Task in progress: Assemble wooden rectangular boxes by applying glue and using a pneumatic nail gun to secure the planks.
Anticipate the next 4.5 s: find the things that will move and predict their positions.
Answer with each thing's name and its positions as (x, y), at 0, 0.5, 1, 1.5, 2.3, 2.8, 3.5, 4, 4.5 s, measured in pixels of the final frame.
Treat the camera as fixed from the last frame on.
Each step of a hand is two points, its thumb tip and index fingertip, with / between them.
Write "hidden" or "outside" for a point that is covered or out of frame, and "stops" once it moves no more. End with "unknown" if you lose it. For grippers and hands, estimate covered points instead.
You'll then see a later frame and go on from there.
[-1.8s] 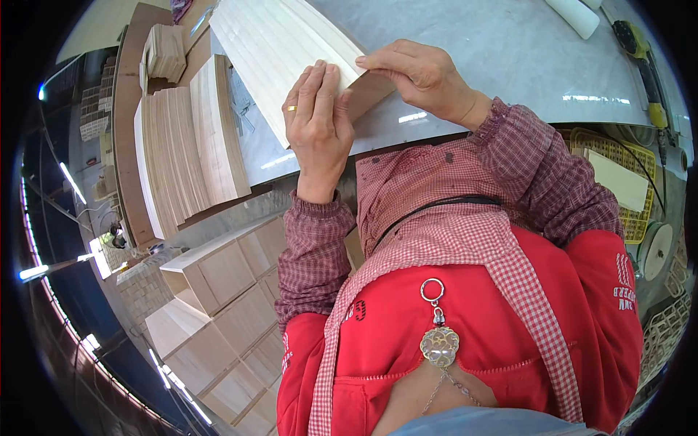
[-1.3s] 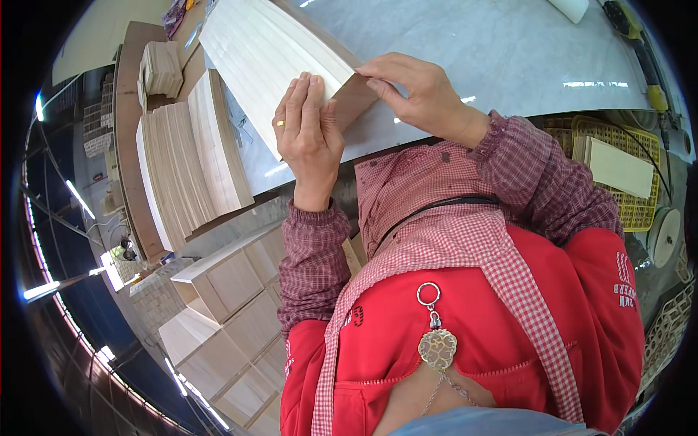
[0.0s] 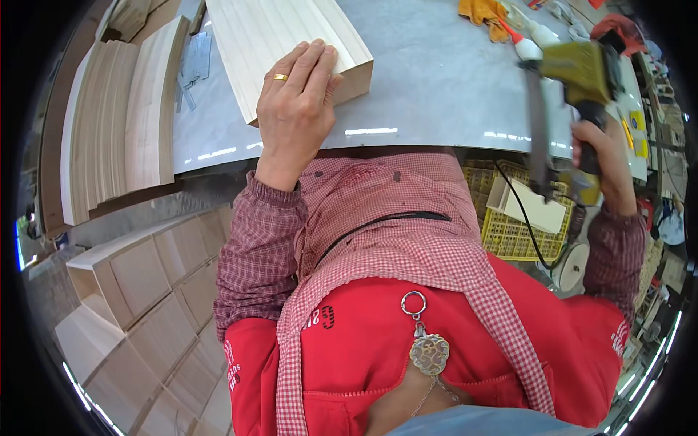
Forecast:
rectangular wooden box frame: (286, 41) (283, 38) (285, 38) (288, 47) (283, 51) (285, 60) (277, 65) (268, 67) (257, 68)
yellow pneumatic nail gun: (576, 98) (466, 67) (441, 56) (436, 58) (378, 72) (339, 83) (325, 80) (297, 82) hidden
left hand: (331, 75)/(336, 51) (339, 73)/(339, 49) (342, 72)/(337, 50) (297, 92)/(281, 73) (302, 92)/(287, 72) (276, 112)/(267, 93) (282, 109)/(272, 92) stops
right hand: (576, 125)/(576, 126) (483, 108)/(491, 116) (470, 94)/(483, 99) (461, 104)/(458, 93) (416, 115)/(427, 99) (390, 120)/(397, 102) (369, 131)/(375, 101) (346, 136)/(362, 104) unknown

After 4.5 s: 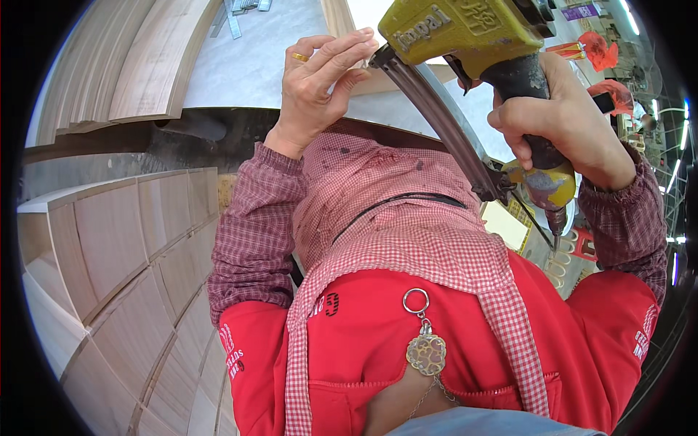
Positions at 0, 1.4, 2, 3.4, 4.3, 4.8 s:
rectangular wooden box frame: (369, 22) (291, 27) (376, 56) (436, 25) (429, 23) (453, 21)
left hand: (364, 71)/(381, 51) (260, 154)/(230, 145) (260, 26)/(259, 16) (386, 73)/(385, 46) (377, 73)/(380, 47) (453, 76)/(475, 65)

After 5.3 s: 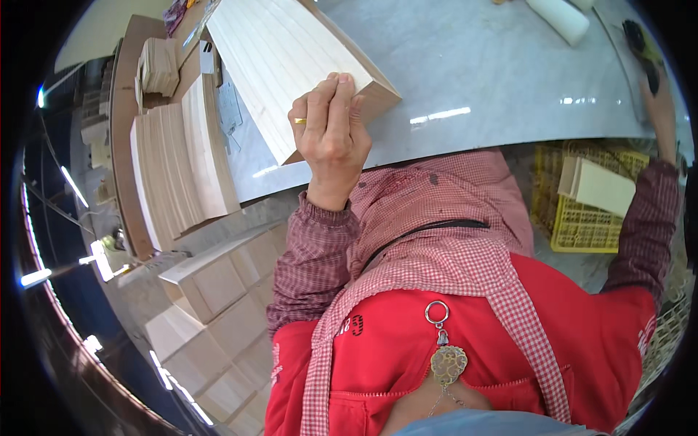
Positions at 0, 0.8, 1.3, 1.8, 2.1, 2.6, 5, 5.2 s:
rectangular wooden box frame: (294, 68) (307, 68) (317, 63) (317, 63) (321, 61) (321, 62) (287, 55) (287, 55)
yellow pneumatic nail gun: (642, 57) (599, 51) (459, 65) (437, 69) (438, 67) (351, 125) (537, 19) (582, 43)
strip of metal nails: hidden hidden hidden hidden hidden hidden (232, 113) (221, 96)
left hand: (353, 96)/(351, 77) (365, 90)/(355, 75) (366, 90)/(357, 74) (367, 92)/(357, 75) (332, 121)/(322, 108) (329, 124)/(314, 115) (244, 125)/(246, 123) (228, 115)/(229, 114)

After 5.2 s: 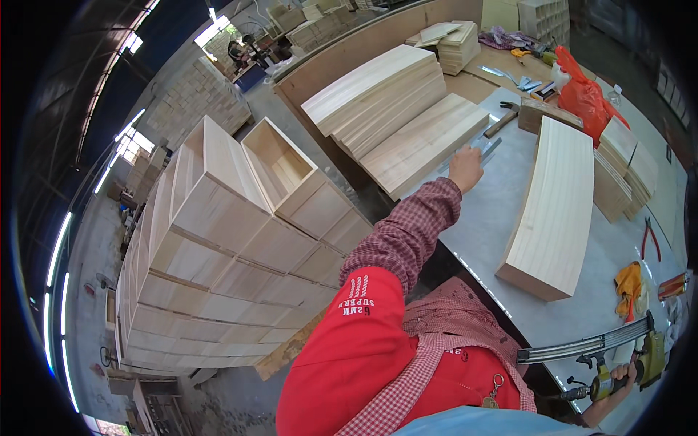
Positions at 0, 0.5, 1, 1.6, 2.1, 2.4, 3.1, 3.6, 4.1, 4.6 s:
rectangular wooden box frame: (552, 207) (552, 207) (552, 207) (552, 207) (552, 207) (552, 207) (552, 207) (552, 207) (547, 215) (544, 219)
yellow pneumatic nail gun: (624, 362) (621, 344) (624, 356) (623, 361) (621, 371) (620, 367) (617, 357) (606, 347) (597, 350) (590, 349)
strip of metal nails: (490, 148) hidden hidden (620, 317) (615, 331) (619, 324) hidden hidden hidden hidden
left hand: (476, 160)/(475, 159) (608, 293)/(602, 294) (605, 319)/(604, 316) (604, 320)/(598, 315) (605, 332)/(594, 330) (607, 328)/(593, 324) (531, 362)/(518, 357) (566, 333)/(554, 338) (556, 283)/(566, 278) (559, 282)/(569, 278)
right hand: (631, 358)/(632, 348) (623, 350)/(621, 356) (615, 360)/(617, 353) (614, 364)/(615, 358) (611, 375)/(612, 371) (611, 369)/(609, 373) (613, 361)/(616, 352) (596, 354)/(595, 356) (580, 362)/(579, 360) (570, 364)/(571, 360)

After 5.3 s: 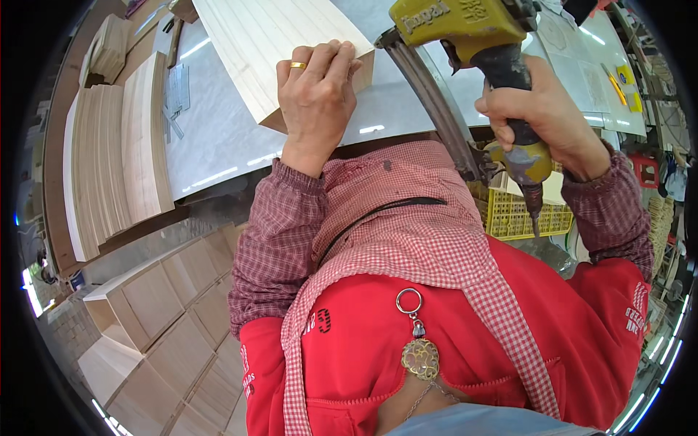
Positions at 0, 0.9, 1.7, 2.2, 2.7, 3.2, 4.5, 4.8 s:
rectangular wooden box frame: (279, 41) (287, 42) (296, 47) (299, 41) (306, 52) (306, 49) (282, 41) (283, 46)
yellow pneumatic nail gun: (482, 60) (403, 51) (325, 93) (265, 100) (228, 142) (210, 140) (161, 149) (165, 152)
left hand: (353, 60)/(355, 45) (344, 71)/(343, 55) (304, 98)/(280, 77) (307, 95)/(284, 75) (292, 104)/(273, 84) (285, 112)/(270, 91) (263, 120)/(263, 80) (261, 117)/(264, 81)
right hand: (487, 105)/(482, 100) (473, 92)/(462, 72) (476, 91)/(461, 69) (443, 100)/(434, 79) (432, 104)/(432, 86) (420, 104)/(419, 83) (335, 132)/(350, 127) (340, 138)/(340, 106)

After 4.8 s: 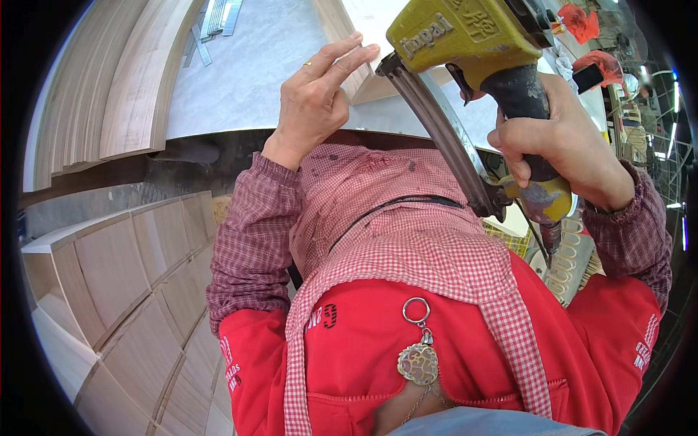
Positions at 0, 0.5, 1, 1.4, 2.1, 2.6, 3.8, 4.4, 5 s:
rectangular wooden box frame: (371, 28) (389, 32) (383, 7) (321, 8) (289, 23) (353, 6) (443, 44) (397, 32) (376, 27)
yellow pneumatic nail gun: (491, 78) (559, 109) (579, 140) (563, 141) (586, 140) (586, 140) hidden hidden hidden
white glue bottle with red nozzle: hidden hidden (520, 95) (520, 95) (520, 95) (520, 95) (585, 121) (483, 5) outside
left hand: (330, 83)/(378, 53) (325, 86)/(372, 58) (333, 21)/(333, 24) (257, 46)/(264, 48) (225, 65)/(235, 80) outside outside (251, 69)/(254, 56) (291, 83)/(287, 65)
right hand: (504, 146)/(490, 121) (533, 144)/(527, 134) (566, 161)/(574, 147) (553, 161)/(563, 151) (544, 110)/(549, 104) (522, 105)/(523, 100) (601, 131)/(585, 116) outside outside

